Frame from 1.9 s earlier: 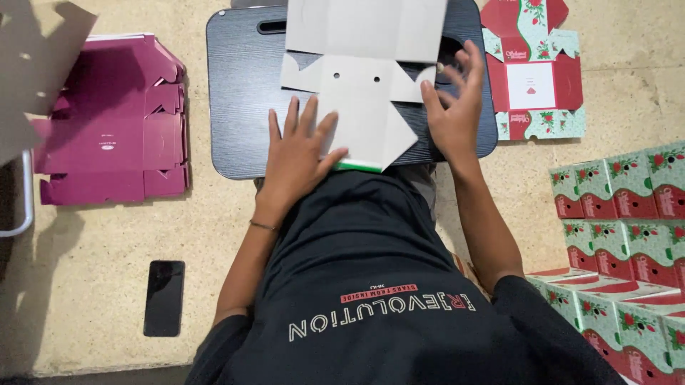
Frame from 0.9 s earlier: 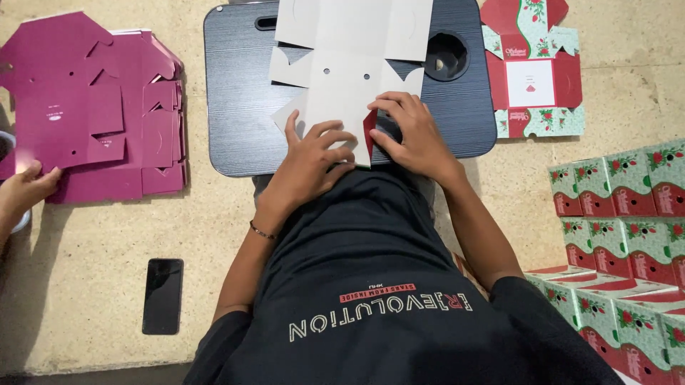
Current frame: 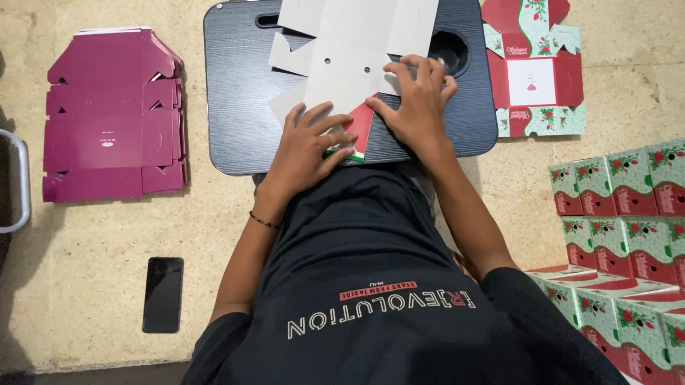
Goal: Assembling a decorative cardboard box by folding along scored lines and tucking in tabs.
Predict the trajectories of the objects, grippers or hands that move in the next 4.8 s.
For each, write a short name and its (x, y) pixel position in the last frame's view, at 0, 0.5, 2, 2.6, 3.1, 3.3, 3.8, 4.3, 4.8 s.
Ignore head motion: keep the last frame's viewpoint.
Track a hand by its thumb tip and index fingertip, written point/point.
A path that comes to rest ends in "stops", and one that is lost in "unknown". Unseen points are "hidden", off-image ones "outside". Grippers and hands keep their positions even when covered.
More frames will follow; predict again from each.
red and green cardboard box blank with a white inside: (354, 41) (354, 42) (354, 43) (328, 46) (319, 47) (338, 49) (376, 69) (378, 74) (373, 76)
left hand: (352, 151)/(354, 141) (350, 151)/(353, 131) (353, 163)/(350, 140) (311, 157)/(301, 170) (325, 144)/(335, 124) (317, 134)/(332, 120) (327, 139)/(330, 141) (320, 134)/(327, 139) (305, 125)/(311, 132)
right hand: (367, 101)/(384, 73) (361, 118)/(375, 75) (362, 120)/(384, 70) (383, 143)/(387, 96) (358, 119)/(374, 84) (370, 126)/(384, 109) (345, 139)/(344, 96) (360, 139)/(359, 131) (342, 128)/(337, 121)

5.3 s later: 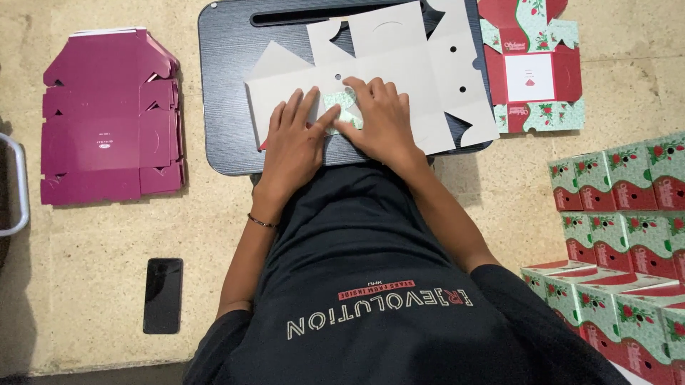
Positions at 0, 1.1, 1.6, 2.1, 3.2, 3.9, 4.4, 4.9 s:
red and green cardboard box blank with a white inside: (380, 86) (379, 85) (379, 86) (378, 85) (372, 86) (337, 84) stops
left hand: (320, 128)/(336, 100) (322, 130)/(336, 108) (320, 130)/(334, 108) (320, 129)/(334, 108) (327, 126)/(309, 110) (335, 141)/(341, 103) (341, 141)/(334, 108) (340, 141)/(334, 109)
right hand: (339, 122)/(348, 82) (327, 128)/(333, 86) (338, 127)/(349, 83) (346, 126)/(357, 80) (405, 165)/(388, 123) (348, 103)/(385, 44) (366, 102)/(391, 55) (386, 93)/(411, 52)

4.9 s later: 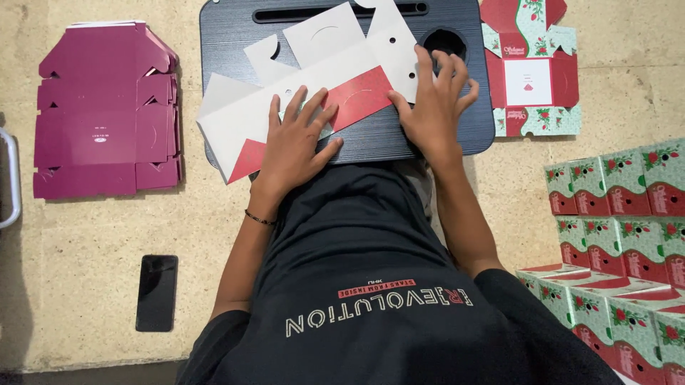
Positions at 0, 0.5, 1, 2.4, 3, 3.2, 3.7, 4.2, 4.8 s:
red and green cardboard box blank with a white inside: (338, 82) (339, 83) (339, 81) (338, 82) (329, 91) (308, 98) stops
left hand: (341, 140)/(335, 107) (341, 140)/(335, 108) (342, 139)/(336, 107) (338, 135)/(334, 109) (332, 130)/(322, 128) (329, 125)/(324, 115) (341, 132)/(341, 100) stops
right hand: (388, 92)/(414, 53) (377, 98)/(397, 60) (347, 116)/(366, 71) (439, 146)/(440, 96) (402, 96)/(422, 61) (383, 108)/(402, 72) (381, 105)/(403, 57) (385, 103)/(409, 54) (389, 101)/(411, 54)

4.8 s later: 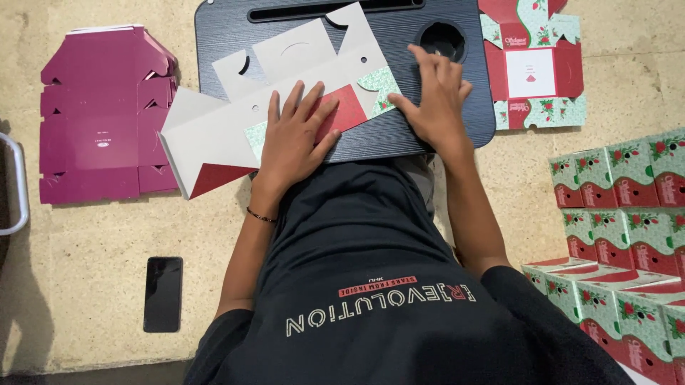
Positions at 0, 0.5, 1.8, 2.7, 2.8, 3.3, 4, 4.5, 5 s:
red and green cardboard box blank with a white inside: (302, 98) (301, 99) (319, 87) (306, 94) (307, 93) (353, 44) (345, 54) stops
left hand: (338, 131)/(335, 100) (339, 131)/(335, 101) (332, 127)/(331, 111) (310, 110)/(317, 100) (296, 110)/(306, 97) (330, 126)/(319, 93) (328, 129)/(325, 94) (328, 132)/(346, 123) (326, 132)/(345, 124)
right hand: (387, 98)/(408, 51) (391, 96)/(406, 54) (396, 104)/(399, 99) (382, 112)/(401, 99) (383, 105)/(400, 100) (394, 88)/(401, 85) (375, 122)/(368, 104) (369, 109)/(379, 99) (368, 104)/(390, 106)

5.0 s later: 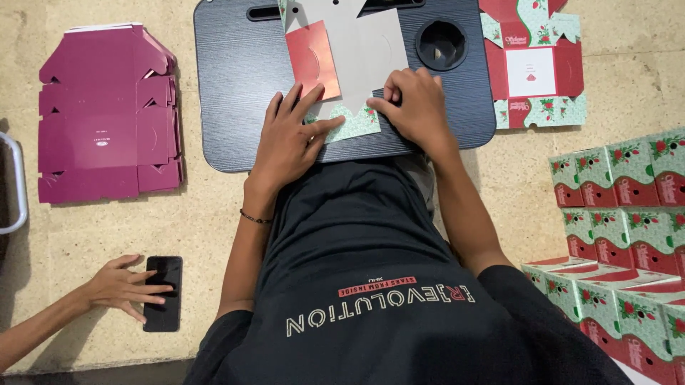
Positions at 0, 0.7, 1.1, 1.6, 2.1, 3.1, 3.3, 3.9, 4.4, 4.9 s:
red and green cardboard box blank with a white inside: (346, 55) (345, 55) (345, 55) (346, 55) (345, 56) (353, 63) (351, 67) (351, 87) stops
left hand: (325, 131)/(345, 123) (325, 131)/(344, 123) (326, 131)/(343, 123) (326, 131)/(343, 124) (333, 131)/(337, 126) (324, 122)/(339, 99) (322, 121)/(335, 107) (311, 121)/(317, 124) (328, 122)/(335, 106) (329, 123)/(335, 107)
right hand: (368, 102)/(390, 104) (367, 108)/(388, 105) (368, 97)/(389, 102) (375, 90)/(397, 81) (394, 86)/(393, 83) (352, 109)/(356, 59) (357, 98)/(355, 65) (345, 124)/(365, 95) (366, 99)/(371, 78) (371, 100)/(378, 65)

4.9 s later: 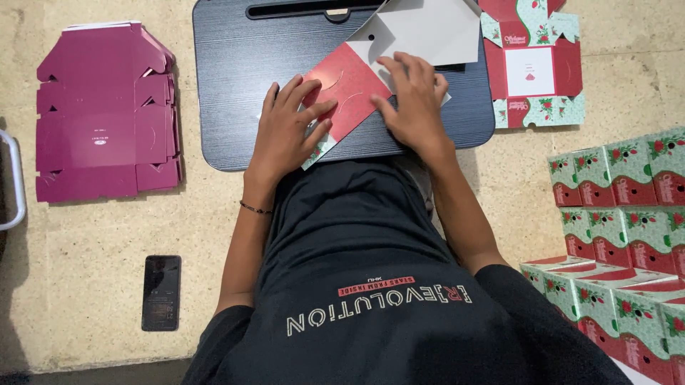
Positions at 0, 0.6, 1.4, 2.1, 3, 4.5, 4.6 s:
red and green cardboard box blank with a white inside: (350, 83) (349, 83) (349, 83) (345, 93) (342, 102) (327, 105) (327, 106)
left hand: (329, 121)/(334, 105) (328, 122)/(334, 106) (327, 122)/(333, 106) (334, 145)/(323, 126) (318, 140)/(300, 112) (354, 137)/(356, 105) (354, 137)/(358, 105)
right hand: (370, 99)/(378, 63) (370, 104)/(372, 74) (362, 107)/(375, 71) (404, 128)/(417, 75) (381, 97)/(393, 67) (382, 96)/(379, 65) (367, 108)/(377, 66)

